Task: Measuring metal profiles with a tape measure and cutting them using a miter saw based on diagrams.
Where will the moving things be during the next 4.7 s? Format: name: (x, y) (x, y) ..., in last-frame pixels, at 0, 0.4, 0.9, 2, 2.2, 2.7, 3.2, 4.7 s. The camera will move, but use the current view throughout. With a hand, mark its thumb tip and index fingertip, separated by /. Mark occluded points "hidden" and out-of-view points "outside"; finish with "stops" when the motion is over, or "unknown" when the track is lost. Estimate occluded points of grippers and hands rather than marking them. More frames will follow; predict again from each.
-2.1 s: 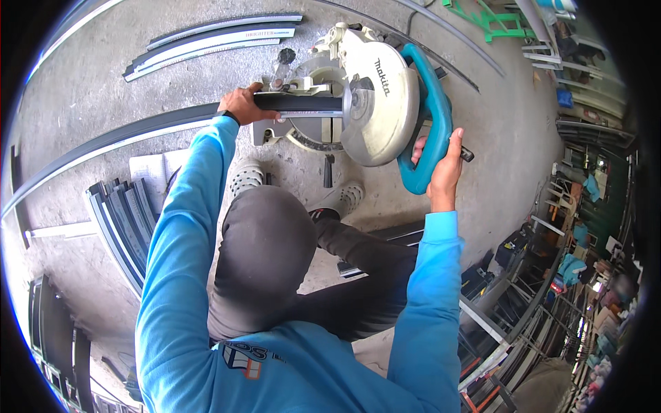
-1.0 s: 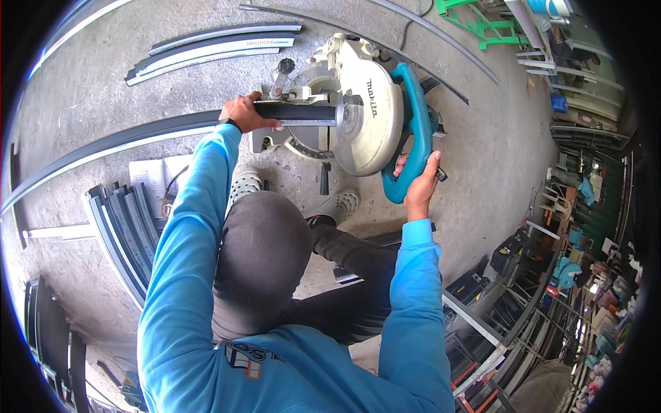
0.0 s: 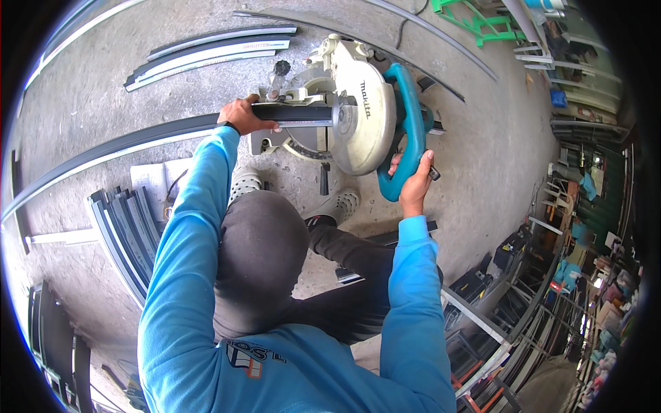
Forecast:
Makita miter saw with teal handle: (364, 114) (363, 118) (360, 115) (372, 107) (381, 99) stops
long dark metal profile: (186, 128) (187, 128) (190, 125) (180, 128) (180, 129) (188, 120) (187, 119) (210, 114)
short dark metal profile piece: hidden (434, 130) (434, 130) (434, 130) (397, 127) (441, 161) (405, 261) (414, 247)
black marker pen: (433, 172) (424, 177) (406, 176) (455, 122) (456, 140) (456, 161) (373, 269) (446, 300)
left hand: (278, 128)/(257, 100) (276, 128)/(255, 100) (271, 127)/(255, 98) (269, 126)/(251, 99) (270, 127)/(252, 99) (263, 125)/(244, 102) (235, 121)/(225, 92) (181, 184)/(183, 171)
right hand: (434, 153)/(407, 155) (423, 157)/(403, 158) (411, 159)/(396, 159) (453, 113)/(424, 120) (447, 120)/(430, 122) (441, 160)/(436, 162) (370, 263)/(380, 273) (449, 286)/(440, 273)

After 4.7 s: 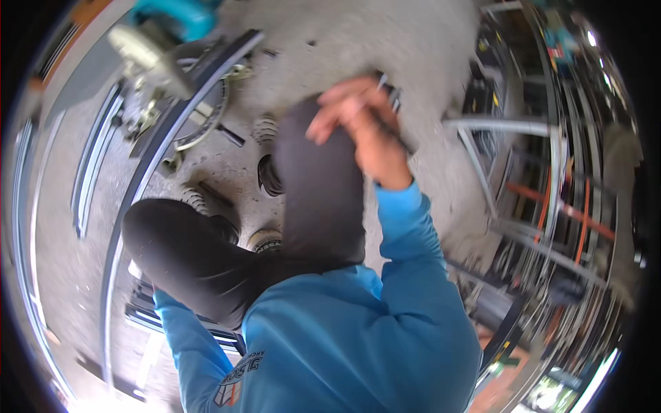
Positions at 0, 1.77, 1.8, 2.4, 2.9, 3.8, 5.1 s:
tape measure with yellow blade: hidden (164, 193) (159, 197) (123, 229) (116, 226) (112, 222) (115, 206)
black marker pen: (384, 126) (202, 170) (207, 164) (247, 84) (229, 78) (175, 161) (169, 157)
left hand: (164, 245)/(158, 235) (179, 195)/(167, 183) (174, 200)/(162, 189) (136, 229)/(136, 231) (129, 226)/(129, 227) (122, 216)/(122, 217) (125, 199)/(127, 204)
right hand: (362, 108)/(345, 106) (197, 181)/(199, 164) (204, 173)/(205, 158) (233, 86)/(250, 79) (213, 79)/(227, 72) (163, 164)/(162, 156) (157, 161)/(157, 153)

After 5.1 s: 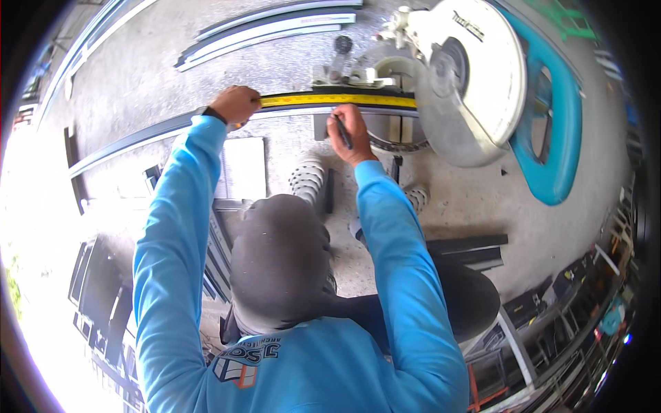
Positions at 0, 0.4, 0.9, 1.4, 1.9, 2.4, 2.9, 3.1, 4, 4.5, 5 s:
Makita miter saw with teal handle: (467, 83) (467, 83) (467, 83) (467, 83) (467, 83) (467, 83) (467, 83) (467, 83) (458, 104) (449, 103) hidden
long dark metal profile: (266, 107) (266, 107) (266, 107) (266, 107) (266, 107) (266, 107) (266, 107) (237, 108) (249, 107) stops
tape measure with yellow blade: (248, 105) (247, 108) (247, 108) (247, 107) (247, 107) (251, 167) (233, 195) (232, 200) hidden hidden hidden
black marker pen: (343, 132) (338, 134) (337, 135) (337, 134) (339, 132) (329, 183) (590, 276) (604, 165) (557, 173) (538, 184) hidden
left hand: (259, 103)/(255, 106) (259, 104)/(259, 104) (258, 105)/(259, 104) (259, 105)/(258, 107) (258, 106)/(258, 107) (272, 159)/(269, 158) (250, 182)/(247, 173) (259, 131)/(248, 107) (333, 111)/(320, 76) (338, 110)/(324, 77) (339, 111)/(324, 78)
right hand: (330, 121)/(337, 113) (327, 124)/(333, 114) (326, 124)/(331, 113) (325, 123)/(330, 113) (328, 121)/(332, 115) (316, 178)/(317, 170) (612, 227)/(621, 213) (590, 116)/(607, 125) (560, 147)/(512, 134) (540, 162)/(498, 162) unknown

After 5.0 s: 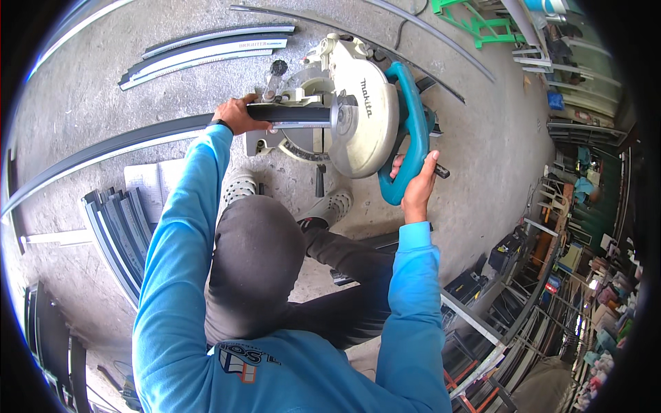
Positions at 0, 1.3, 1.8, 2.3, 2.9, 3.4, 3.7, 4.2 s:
Makita miter saw with teal handle: hidden (362, 116) (362, 122) (356, 116) (350, 118) (359, 116) (377, 96) (377, 96)
short dark metal profile piece: hidden hidden (429, 133) (429, 133) (429, 133) (429, 133) (429, 133) (384, 125)
black marker pen: hidden (435, 173) (424, 179) (411, 178) (399, 180) (415, 176) (475, 135) (404, 138)

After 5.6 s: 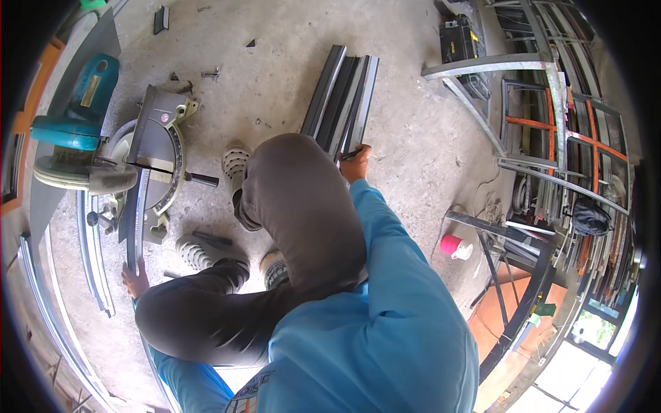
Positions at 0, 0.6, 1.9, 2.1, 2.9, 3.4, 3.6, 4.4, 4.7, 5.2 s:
long dark metal profile: (134, 263) (145, 295) stops
short dark metal profile piece: (362, 108) (333, 95) stops
tape measure with yellow blade: hidden hidden (162, 267) (164, 284) (128, 298) (136, 291) stops
black marker pen: (349, 155) hidden (168, 247) (179, 221) (195, 84) (170, 216) (157, 242) stops
left hand: (142, 260)/(124, 263) (148, 260)/(132, 260) (167, 269)/(154, 261) (168, 280)/(158, 271) (132, 289)/(131, 289) (135, 285)/(135, 284) stops
right hand: (341, 152)/(360, 147) (368, 104)/(375, 101) (173, 265)/(165, 252) (180, 235)/(173, 223) (183, 88)/(193, 78) (157, 220)/(156, 212) (151, 249)/(144, 240) stops

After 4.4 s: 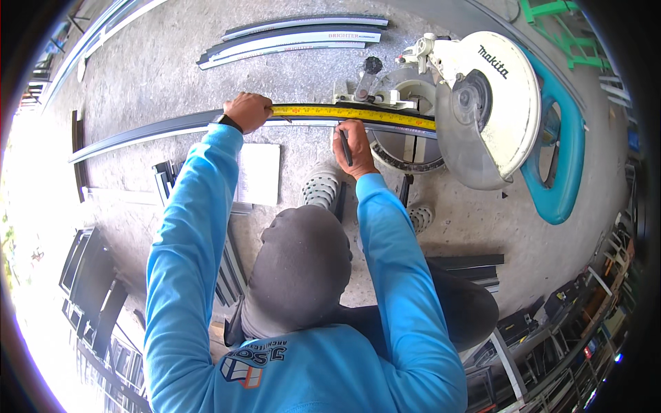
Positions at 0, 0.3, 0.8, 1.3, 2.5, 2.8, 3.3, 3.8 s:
tape measure with yellow blade: (260, 112) (260, 111) (260, 111) (261, 111) (269, 109) (269, 111) (269, 110) (276, 112)

